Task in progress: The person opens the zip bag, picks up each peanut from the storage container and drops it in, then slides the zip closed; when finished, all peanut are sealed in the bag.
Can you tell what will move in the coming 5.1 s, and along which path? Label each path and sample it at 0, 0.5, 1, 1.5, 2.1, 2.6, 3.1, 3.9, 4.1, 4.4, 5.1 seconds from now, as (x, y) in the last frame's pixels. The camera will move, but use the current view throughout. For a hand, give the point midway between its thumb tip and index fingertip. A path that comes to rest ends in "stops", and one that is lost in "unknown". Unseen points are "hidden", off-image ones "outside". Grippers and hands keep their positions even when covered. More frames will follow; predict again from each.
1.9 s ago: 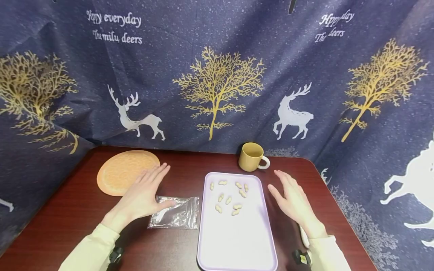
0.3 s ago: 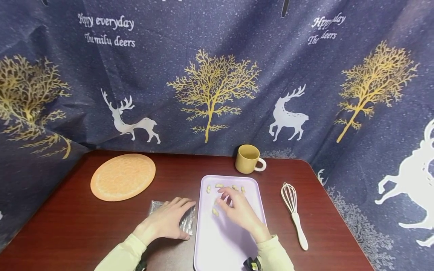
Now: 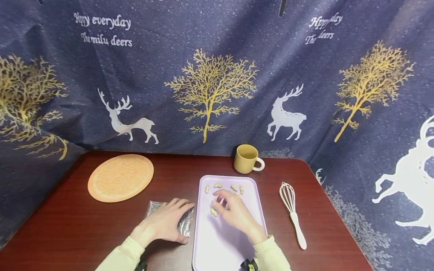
clear plastic zip bag: (171, 218) (171, 218) (170, 218) (172, 218) (174, 219) (177, 218) (184, 220) (188, 220) stops
left hand: (190, 223) (189, 221) (189, 221) (191, 218) (192, 217) (194, 219) (197, 220) (203, 217) (202, 218) (203, 219) (201, 209)
right hand: (213, 200) (212, 201) (211, 201) (204, 210) (190, 224) (191, 219) (196, 214) (199, 212) (199, 213) (198, 215) (202, 216)

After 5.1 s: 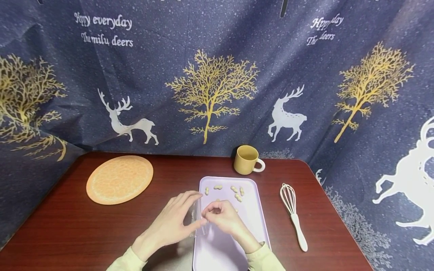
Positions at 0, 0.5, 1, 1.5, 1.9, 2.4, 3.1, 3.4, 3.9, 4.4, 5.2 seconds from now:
clear plastic zip bag: (190, 221) (189, 221) (185, 223) (182, 223) (178, 221) (179, 221) (184, 225) (186, 222) (184, 220) (184, 220) (185, 224)
left hand: (203, 210) (197, 214) (197, 216) (196, 223) (196, 223) (195, 219) (191, 220) (185, 218) (178, 216) (175, 218) (184, 215)
right hand: (203, 217) (199, 213) (196, 216) (196, 217) (194, 218) (195, 217) (198, 218) (203, 215) stops

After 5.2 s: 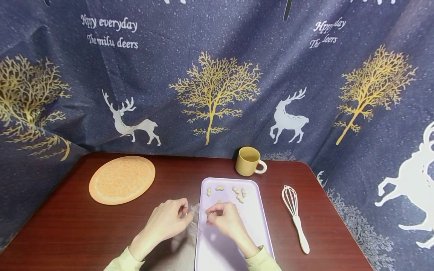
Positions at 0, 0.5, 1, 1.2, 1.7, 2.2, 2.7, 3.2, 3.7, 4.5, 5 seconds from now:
peanut in shell: (243, 193) (243, 193) (243, 193) (243, 193) (243, 193) (243, 193) (243, 193) (243, 192) (244, 193) (217, 202) (201, 216)
left hand: (187, 215) (199, 218) (199, 222) (197, 223) (195, 225) (191, 225) stops
right hand: (207, 216) (207, 216) (205, 217) (204, 218) (208, 217) (230, 192) (244, 192) (242, 195) (243, 193) (214, 205) (199, 218)

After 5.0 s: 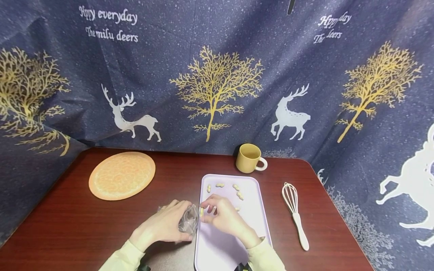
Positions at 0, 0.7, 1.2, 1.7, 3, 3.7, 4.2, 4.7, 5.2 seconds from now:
peanut in shell: (201, 212) (195, 219) hidden hidden hidden hidden hidden hidden hidden
peanut in shell: (239, 196) (239, 196) (239, 196) (239, 196) (239, 196) (240, 196) (236, 195) (219, 204) (204, 214)
right hand: (199, 215) (194, 220) (194, 220) (199, 215) (239, 197) (240, 198) (234, 198) (218, 208) (202, 218)

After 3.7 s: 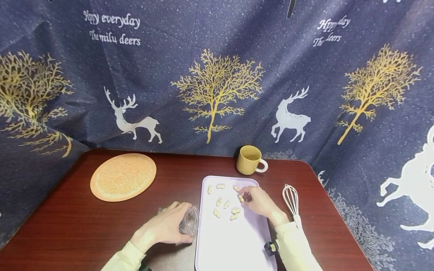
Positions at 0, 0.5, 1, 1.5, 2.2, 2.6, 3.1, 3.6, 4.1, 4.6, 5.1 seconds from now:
peanut in shell: (241, 198) (236, 197) (220, 205) (205, 215) (198, 220) hidden hidden hidden hidden hidden hidden
right hand: (240, 200) (235, 199) (218, 209) (203, 220) (196, 223) (196, 223) (197, 223) (210, 211) (236, 188) stops

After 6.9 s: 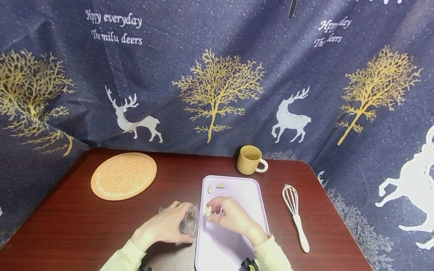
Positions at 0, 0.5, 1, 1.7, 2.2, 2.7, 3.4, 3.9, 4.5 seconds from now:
peanut in shell: (208, 211) (200, 216) (197, 221) hidden hidden hidden hidden hidden hidden
right hand: (206, 215) (197, 221) (195, 223) (196, 222) (196, 222) (205, 208) (221, 187) stops

